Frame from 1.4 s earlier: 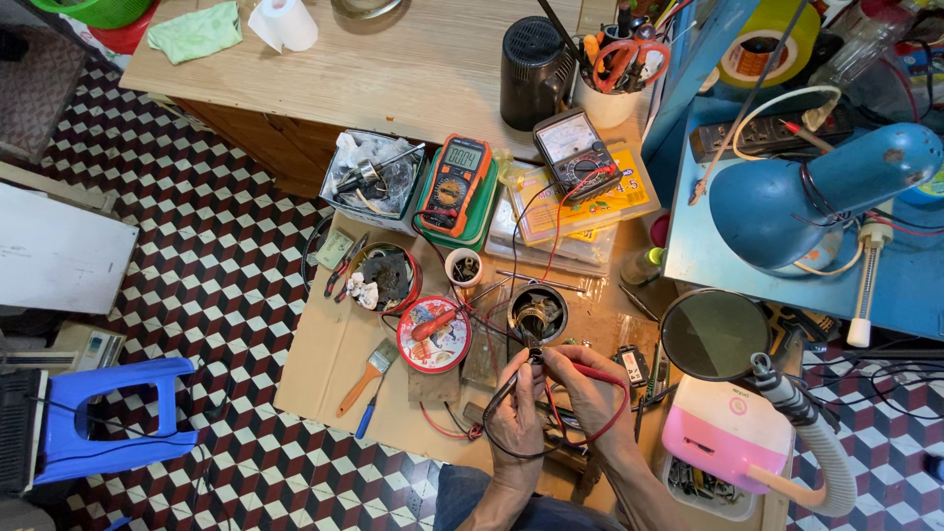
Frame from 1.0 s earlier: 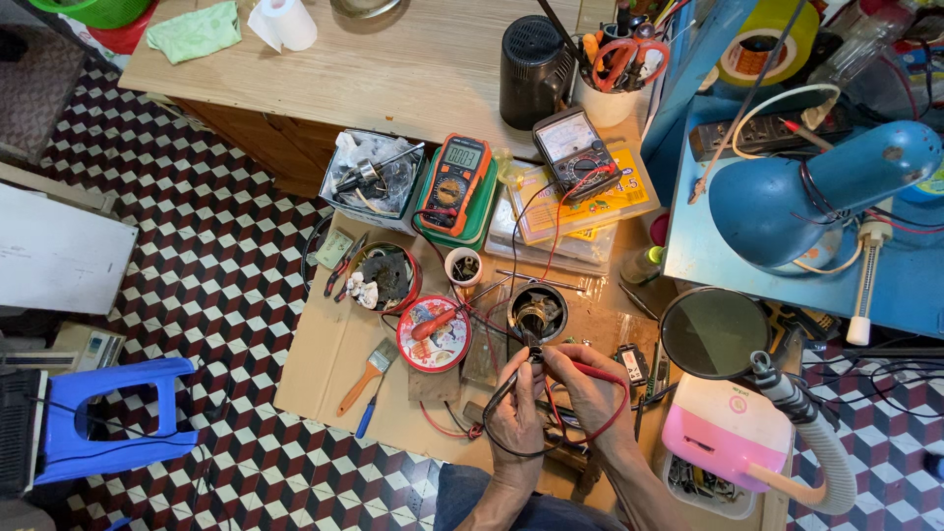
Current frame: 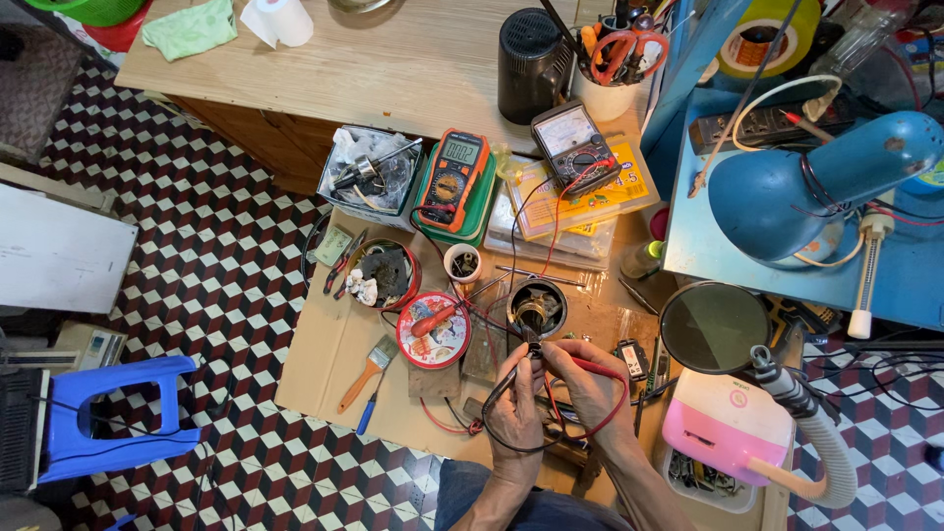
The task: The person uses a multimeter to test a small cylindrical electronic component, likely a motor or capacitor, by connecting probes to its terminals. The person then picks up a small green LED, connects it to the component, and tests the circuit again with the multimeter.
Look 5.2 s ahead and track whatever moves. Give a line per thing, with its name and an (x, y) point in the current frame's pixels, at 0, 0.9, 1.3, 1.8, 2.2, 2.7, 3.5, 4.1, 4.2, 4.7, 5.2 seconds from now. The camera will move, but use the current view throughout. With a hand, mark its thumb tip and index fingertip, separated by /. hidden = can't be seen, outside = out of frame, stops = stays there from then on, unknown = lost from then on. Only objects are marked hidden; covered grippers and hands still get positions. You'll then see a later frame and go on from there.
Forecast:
black multimeter probe: (506, 382) (504, 384) (505, 383) (504, 383) (504, 384) (504, 383) (505, 384) (467, 412) stops
red multimeter probe: (592, 366) (590, 366) (590, 366) (589, 366) (590, 367) (590, 367) (590, 369) (617, 422) (594, 441) (565, 453) (525, 453)
right hand: (553, 350)/(543, 351) (553, 352)/(543, 351) (553, 351)/(543, 350) (551, 350)/(543, 349) (552, 351)/(543, 348) (551, 352)/(544, 349) (553, 355)/(545, 352) (576, 391)/(575, 380) (553, 414)/(556, 395) (535, 429)/(542, 406) (511, 429)/(516, 401)

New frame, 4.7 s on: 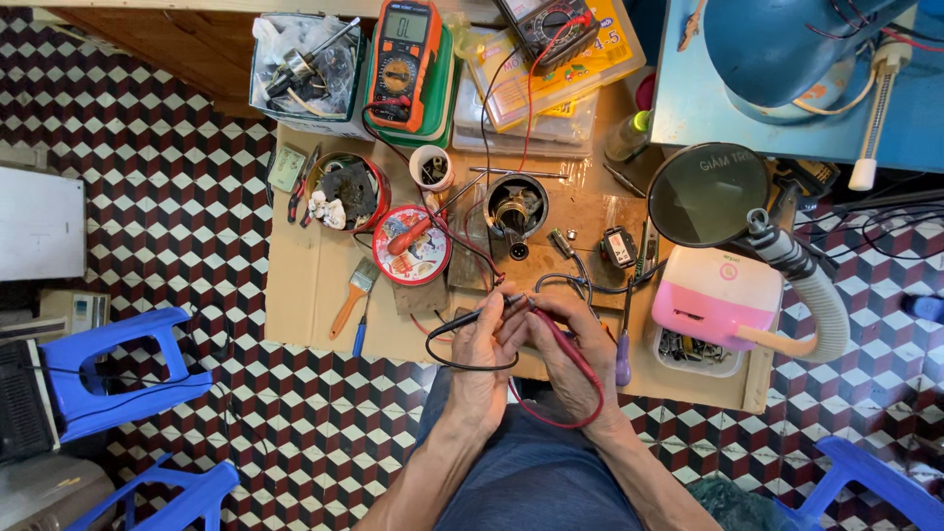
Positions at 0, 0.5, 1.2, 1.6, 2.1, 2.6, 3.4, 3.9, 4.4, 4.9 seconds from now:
black multimeter probe: (460, 320) (456, 318) (443, 303) (439, 299) (438, 295) (437, 293) (435, 293) (434, 296) (434, 299) (445, 302)
red multimeter probe: (565, 342) (523, 348) (514, 336) (513, 332) (512, 327) (511, 325) (509, 326) (509, 328) (509, 345) (518, 357)
left hand: (490, 304)/(507, 292) (501, 293)/(498, 279) (488, 275)/(487, 260) (485, 269)/(485, 253) (483, 265)/(484, 248) (485, 264)/(484, 248) (485, 266)/(485, 249) (485, 267)/(484, 251) (488, 277)/(487, 260) (502, 287)/(504, 271)
right hand: (531, 324)/(536, 301) (506, 327)/(509, 299) (492, 310)/(493, 281) (491, 306)/(491, 274) (490, 301)/(490, 268) (490, 297)/(491, 269) (488, 295)/(490, 271) (490, 301)/(491, 276) (492, 309)/(494, 287) (506, 317)/(514, 301)

